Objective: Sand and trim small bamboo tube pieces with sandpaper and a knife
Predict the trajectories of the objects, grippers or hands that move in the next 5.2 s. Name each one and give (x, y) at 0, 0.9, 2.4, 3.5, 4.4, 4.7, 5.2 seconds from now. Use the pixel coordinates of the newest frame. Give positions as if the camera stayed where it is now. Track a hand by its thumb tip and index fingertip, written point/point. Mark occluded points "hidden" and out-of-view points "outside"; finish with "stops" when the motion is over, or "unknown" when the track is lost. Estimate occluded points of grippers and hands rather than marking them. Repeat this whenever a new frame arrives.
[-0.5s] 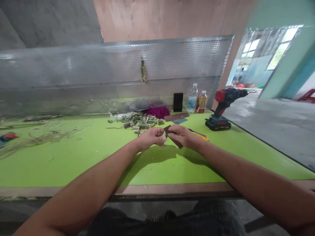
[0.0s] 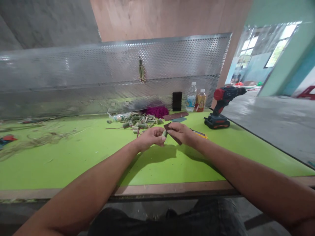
left hand: (167, 139)/(167, 136) (163, 133)/(165, 124) (169, 142)/(168, 140) (169, 142)/(168, 140) (169, 141)/(168, 139) (167, 136)/(168, 135) (168, 135)/(170, 135)

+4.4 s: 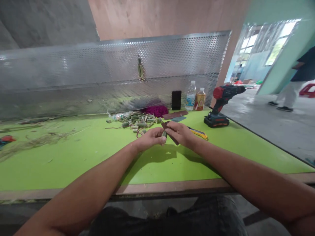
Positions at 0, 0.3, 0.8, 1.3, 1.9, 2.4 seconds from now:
left hand: (169, 141)/(168, 139) (166, 136)/(168, 134) (167, 135)/(170, 135) (168, 135)/(169, 136) (168, 134)/(168, 136) (169, 137)/(169, 138)

